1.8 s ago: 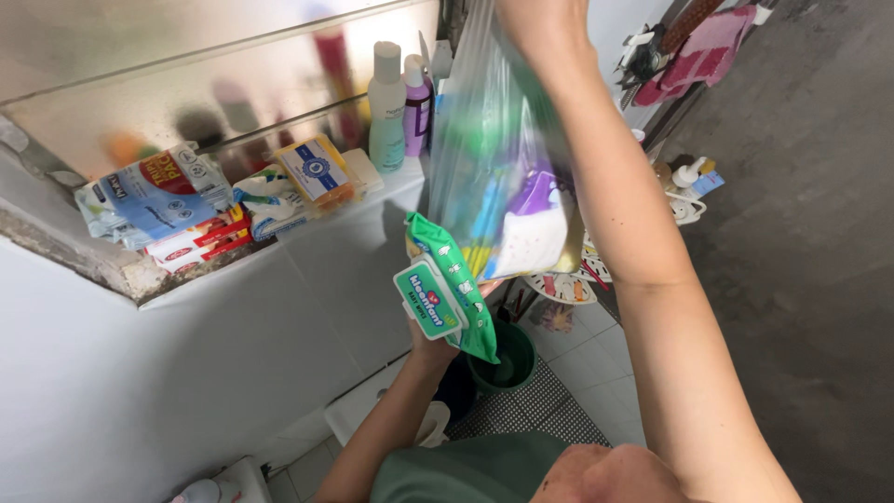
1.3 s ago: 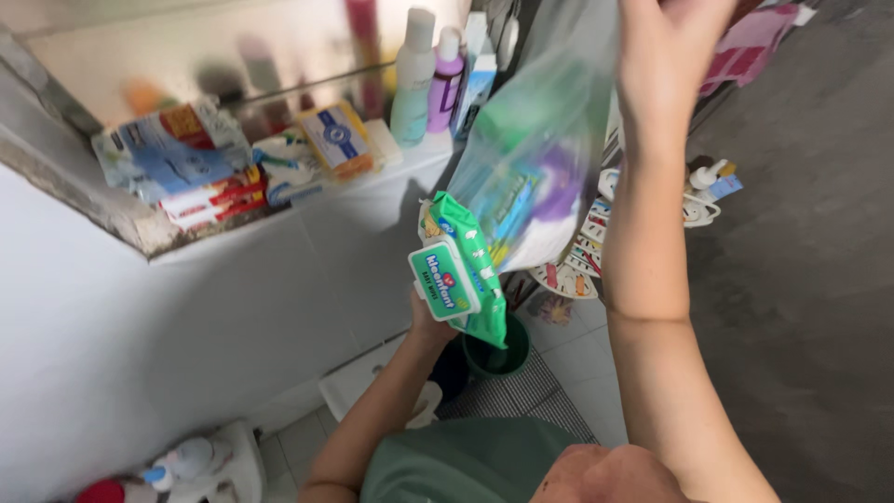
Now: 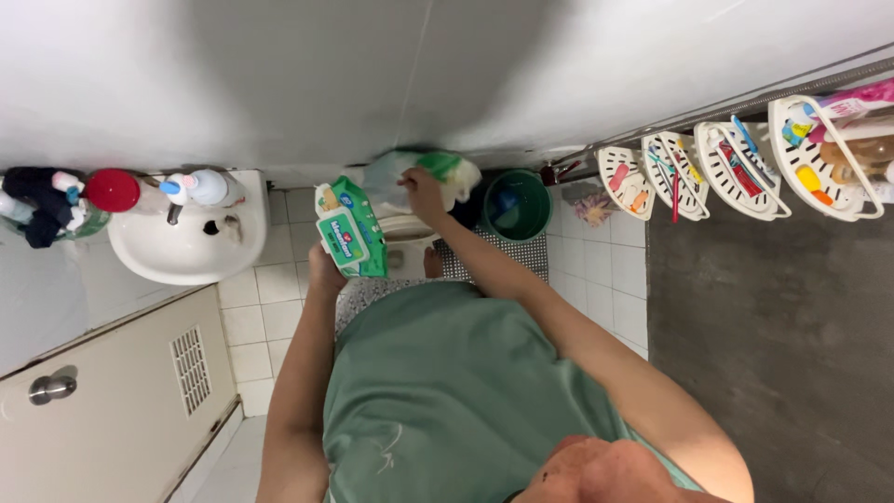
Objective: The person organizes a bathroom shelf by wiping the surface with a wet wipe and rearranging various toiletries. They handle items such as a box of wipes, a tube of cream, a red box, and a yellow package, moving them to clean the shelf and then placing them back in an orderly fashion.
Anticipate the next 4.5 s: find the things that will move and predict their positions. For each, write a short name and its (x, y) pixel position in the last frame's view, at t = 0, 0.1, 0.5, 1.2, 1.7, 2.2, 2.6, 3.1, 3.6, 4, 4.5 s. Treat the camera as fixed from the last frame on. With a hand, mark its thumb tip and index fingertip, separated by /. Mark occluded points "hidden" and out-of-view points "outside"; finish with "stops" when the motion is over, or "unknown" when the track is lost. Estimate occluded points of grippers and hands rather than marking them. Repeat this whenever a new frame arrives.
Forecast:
clear plastic bag of toiletries: (423, 177) (423, 176) (424, 175) (396, 197) stops
green pack of baby wipes: (351, 229) (354, 230) (358, 209) (450, 144) (488, 164) (477, 133) (489, 116) (460, 115) (441, 122) (375, 135) (339, 168)
white wet wipe: hidden hidden hidden hidden hidden hidden hidden (528, 164) (489, 166) (418, 156) (393, 201)
left hand: (328, 226)/(350, 214) (332, 225)/(354, 213) (333, 205)/(354, 197) (430, 165)/(458, 168) (471, 168)/(490, 185) (496, 164)/(495, 156) (512, 176)/(507, 156) (483, 162)/(473, 137) (460, 185)/(443, 152) (370, 187)/(350, 157) (304, 208)/(290, 184)
right hand: (398, 168)/(395, 165) (382, 168)/(380, 164) (364, 177)/(365, 161) (503, 192)/(505, 173) (533, 184)/(541, 176) (532, 189)/(536, 178) (521, 189)/(534, 182) (551, 170)/(545, 153) (466, 177)/(508, 136) (406, 172)/(413, 122) (391, 186)/(376, 178)

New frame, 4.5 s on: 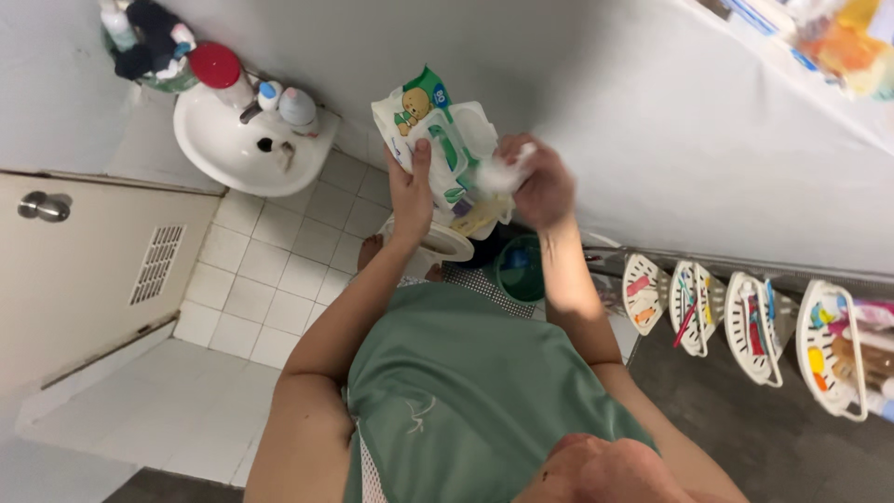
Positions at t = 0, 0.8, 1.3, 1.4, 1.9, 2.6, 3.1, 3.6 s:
green pack of baby wipes: (430, 142) (399, 180) (308, 199) (289, 188) (284, 132) stops
white wet wipe: (500, 173) (419, 189) (404, 195) (415, 202) (501, 158) (775, 210) (829, 196) (828, 196)
left hand: (420, 144)/(410, 124) (377, 186)/(375, 179) (276, 185)/(267, 208) (262, 173)/(261, 206) (496, 144)/(488, 147) (777, 221)/(781, 197) (868, 196)/(867, 180) (858, 235)/(884, 187)
right hand: (508, 159)/(496, 148) (409, 191)/(403, 192) (429, 188)/(418, 188) (434, 187)/(426, 191) (510, 163)/(511, 140) (796, 221)/(828, 206) outside outside

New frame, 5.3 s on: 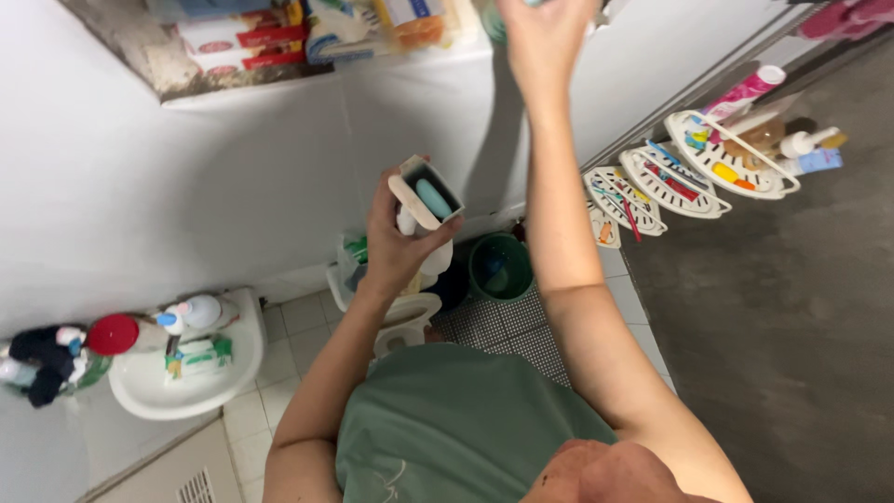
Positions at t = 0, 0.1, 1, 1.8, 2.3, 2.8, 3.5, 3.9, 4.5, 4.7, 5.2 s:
white wet wipe: (436, 257) (426, 265) (377, 322) (320, 384) (306, 393) (257, 393) (235, 382) (236, 328) (472, 243) (537, 225) (586, 163)
blue and white cream box: (426, 196) (410, 196) (429, 279) (361, 298) (295, 361) (258, 367) (223, 359) stops
purple bottle with white cap: hidden hidden (407, 349) (358, 365) (295, 331) (246, 354) (236, 340) stops
pale green bottle with white cap: hidden (529, 33) (442, 363) (395, 347) (308, 309) (266, 350) (250, 348) stops
left hand: (461, 222)/(425, 169) (446, 231)/(413, 171) (403, 284)/(457, 268) (321, 350)/(372, 303) (256, 369)/(274, 368) (231, 368)/(226, 377) (199, 370)/(202, 377) (192, 364)/(201, 350) (478, 236)/(471, 227) (530, 216)/(511, 209) (548, 155)/(549, 145)

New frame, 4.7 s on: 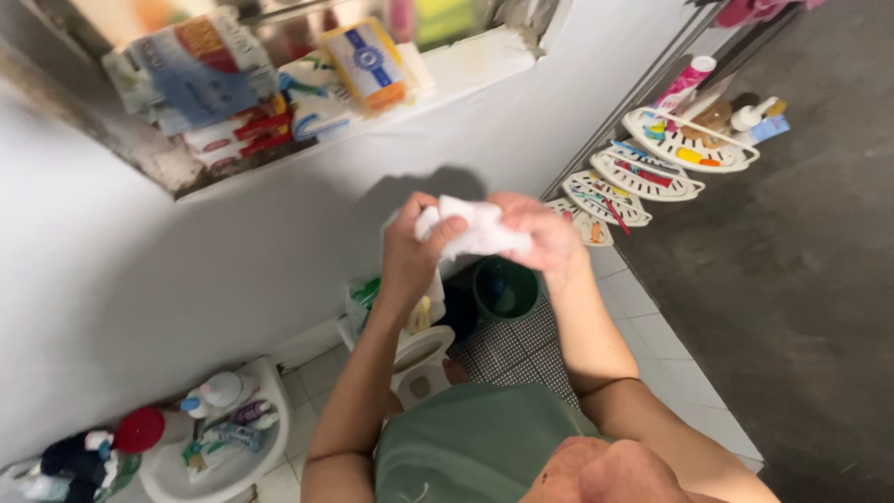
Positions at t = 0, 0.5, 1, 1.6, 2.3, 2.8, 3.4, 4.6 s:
white wet wipe: (472, 228) (500, 155) (493, 21) (469, 14) (471, 30) (435, 22) outside outside
small crumpled white wipe: hidden (423, 169) (412, 158) (396, 153) (392, 157) (385, 149) (364, 134) (351, 132)
left hand: (461, 220)/(444, 218) (455, 153)/(454, 144) (435, 149)/(433, 142) (410, 151)/(410, 139) (402, 154)/(404, 143) (398, 143)/(399, 133) (382, 120)/(376, 115) (369, 115)/(364, 112)
right hand: (510, 217)/(494, 214) (508, 129)/(506, 115) (485, 37)/(478, 23) (449, 48)/(447, 16) (439, 50)/(433, 27) (437, 25)/outside outside outside

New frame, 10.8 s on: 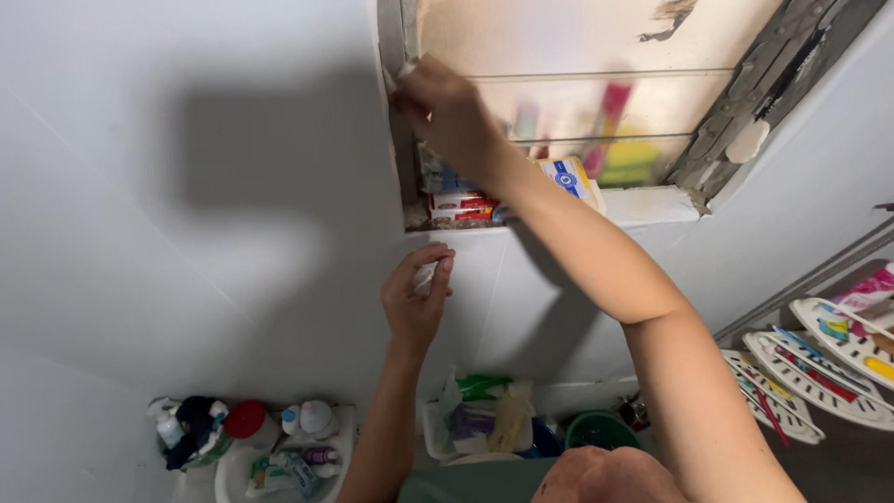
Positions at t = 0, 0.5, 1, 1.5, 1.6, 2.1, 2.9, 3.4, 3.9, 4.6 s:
white wet wipe: (407, 73) (494, 126) (560, 166) (612, 198) (636, 192) (645, 193) (679, 183) (631, 209) (662, 223) (699, 241)
small crumpled white wipe: (425, 275) (425, 283) (476, 278) (473, 268) (486, 263) (554, 235) (560, 243) (527, 267) (545, 256) (608, 243)
yellow soap package with blue label: (564, 180) (564, 180) (564, 180) (564, 180) (564, 180) (564, 180) (564, 180) (564, 180) (646, 168) (688, 195)
small white and blue sachet: hidden (525, 195) (525, 195) (525, 195) (525, 195) (525, 195) (525, 195) (525, 195) (525, 195) (561, 179)
left hand: (447, 261)/(444, 253) (449, 265)/(448, 259) (506, 264)/(494, 249) (528, 220)/(560, 176) (523, 225)/(558, 179) (536, 236)/(566, 175) (552, 228)/(573, 192) (539, 243)/(536, 223) (564, 239)/(555, 220) (596, 236)/(614, 219)

